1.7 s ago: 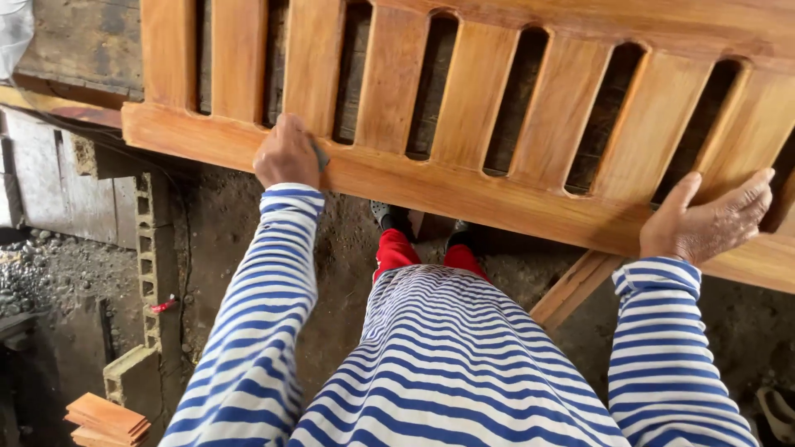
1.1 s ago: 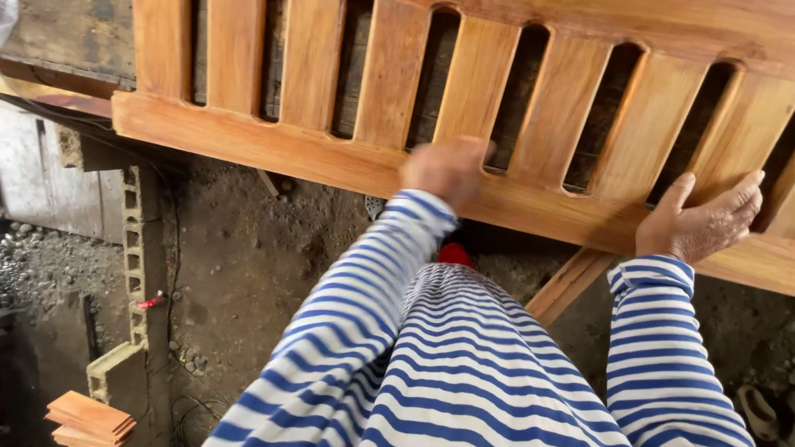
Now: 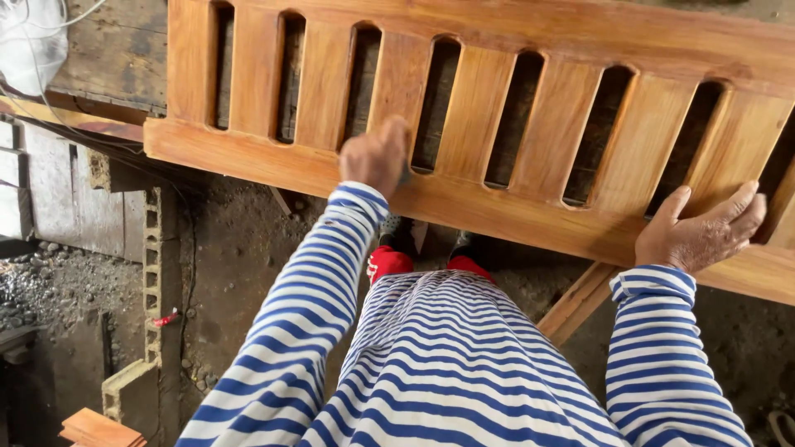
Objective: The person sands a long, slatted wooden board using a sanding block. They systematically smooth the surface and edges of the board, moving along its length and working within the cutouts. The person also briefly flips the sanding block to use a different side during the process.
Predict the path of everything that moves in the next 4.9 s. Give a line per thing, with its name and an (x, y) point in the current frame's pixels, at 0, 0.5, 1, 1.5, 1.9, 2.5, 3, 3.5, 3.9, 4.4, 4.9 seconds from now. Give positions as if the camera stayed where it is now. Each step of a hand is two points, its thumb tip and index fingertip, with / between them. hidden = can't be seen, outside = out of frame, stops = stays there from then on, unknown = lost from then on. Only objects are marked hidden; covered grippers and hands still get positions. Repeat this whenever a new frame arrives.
gray sandpaper sanding block: (400, 171) (398, 167) (393, 176) (397, 176) (394, 178) (392, 177) (396, 176) (398, 173) (398, 174) (399, 177) (428, 170)
left hand: (395, 129)/(398, 136) (403, 126)/(403, 119) (393, 133)/(404, 123) (394, 136)/(404, 124) (391, 134)/(397, 126) (388, 135)/(391, 126) (394, 130)/(395, 126) (395, 130)/(393, 123) (395, 130)/(394, 123) (398, 132)/(396, 126) (423, 122)/(429, 114)
right hand: (689, 191)/(757, 184) (574, 167)/(634, 145) (509, 120)/(561, 82) (728, 80)/outside (678, 165)/(764, 137) (682, 172)/(744, 136) (693, 142)/(757, 105) (699, 159)/(746, 134) (708, 137)/(756, 127) (702, 162)/(752, 140) (703, 143)/(785, 127)

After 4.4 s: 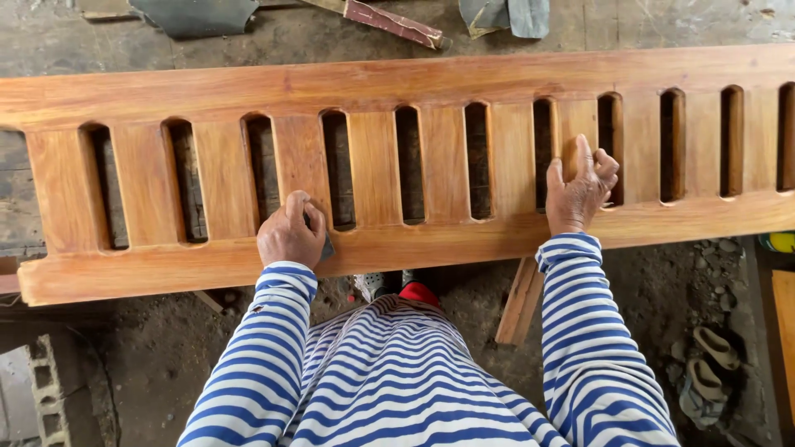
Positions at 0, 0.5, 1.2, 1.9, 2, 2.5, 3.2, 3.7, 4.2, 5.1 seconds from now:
gray sandpaper sanding block: (323, 246) (347, 231) (366, 149) (370, 117) (370, 115) (387, 220) (362, 177) (358, 148) (367, 204) (372, 122)
left hand: (309, 206)/(306, 201) (329, 192)/(332, 183) (388, 108)/(392, 113) (393, 74)/(398, 74) (386, 76)/(397, 79) (413, 189)/(420, 186) (386, 141)/(386, 139) (379, 118)/(386, 115) (397, 180)/(400, 176) (398, 81)/(398, 80)
right hand: (555, 162)/(579, 139) (550, 149)/(594, 125) stops

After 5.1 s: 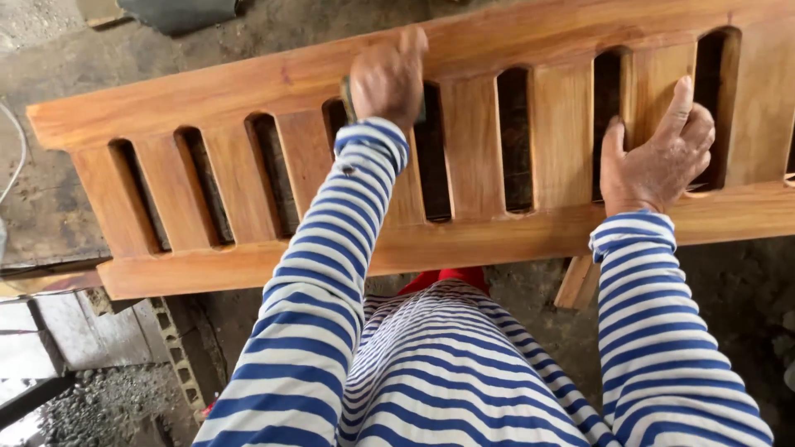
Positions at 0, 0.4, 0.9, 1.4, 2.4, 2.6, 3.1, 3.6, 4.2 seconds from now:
gray sandpaper sanding block: (384, 101) (404, 213) (385, 105) (399, 141) (404, 152) (395, 94) (403, 126) (415, 181) (415, 207)
left hand: (410, 45)/(410, 43) (432, 206)/(441, 204) (406, 51)/(412, 41) (416, 134)/(389, 125) (419, 144)/(398, 161) (407, 87)/(397, 102) (410, 118)/(406, 124) (416, 163)/(413, 181) (423, 187)/(407, 180)

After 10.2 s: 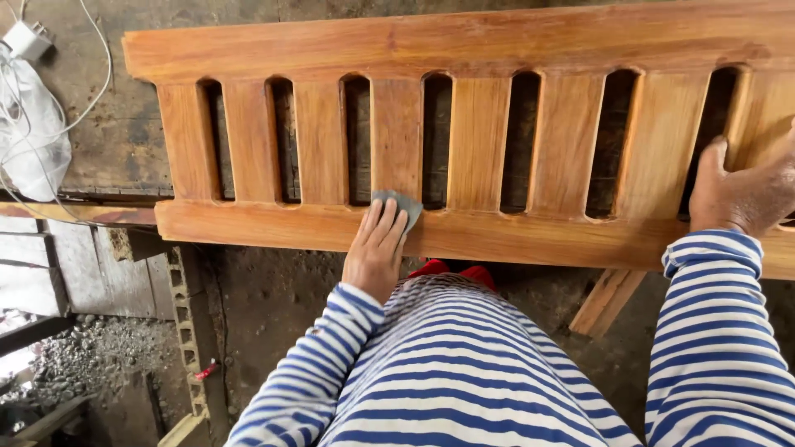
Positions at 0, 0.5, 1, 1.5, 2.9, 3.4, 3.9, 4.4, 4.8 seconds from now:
gray sandpaper sanding block: (396, 210) (407, 101) (402, 142) (400, 221) (400, 178) (402, 104) (405, 123) (406, 195) (410, 84)
left hand: (399, 231)/(403, 205) (415, 136)/(418, 108) (406, 169)/(411, 145) (414, 239)/(410, 214) (406, 206)/(409, 175) (421, 129)/(411, 114) (405, 161)/(412, 124) (421, 215)/(415, 191) (428, 110)/(422, 88)
right hand: (723, 140)/outside (724, 141)/(785, 135) (720, 141)/outside stops

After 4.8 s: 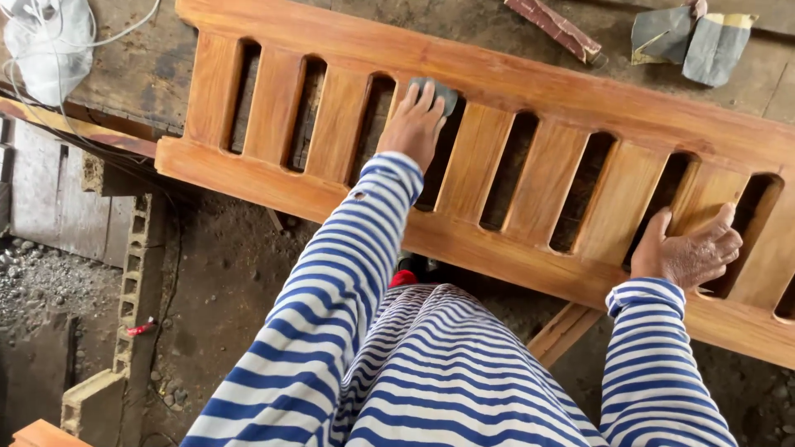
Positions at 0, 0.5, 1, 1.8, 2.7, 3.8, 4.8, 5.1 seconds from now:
gray sandpaper sanding block: (432, 97) (398, 188) (412, 112) (414, 131) (397, 185) (385, 178) stops
left hand: (441, 123)/(441, 103) (405, 208)/(409, 185) (420, 140)/(420, 116) (422, 156)/(422, 132) (370, 189)/(375, 158) (290, 105)/(270, 73) stops
right hand: (669, 214)/(733, 208) (671, 213)/(734, 207) (671, 214)/(735, 208) (669, 211)/(732, 207) (394, 220)/(396, 185) (366, 193)/(382, 157) (369, 184)/(381, 148) (376, 189)/(380, 166)

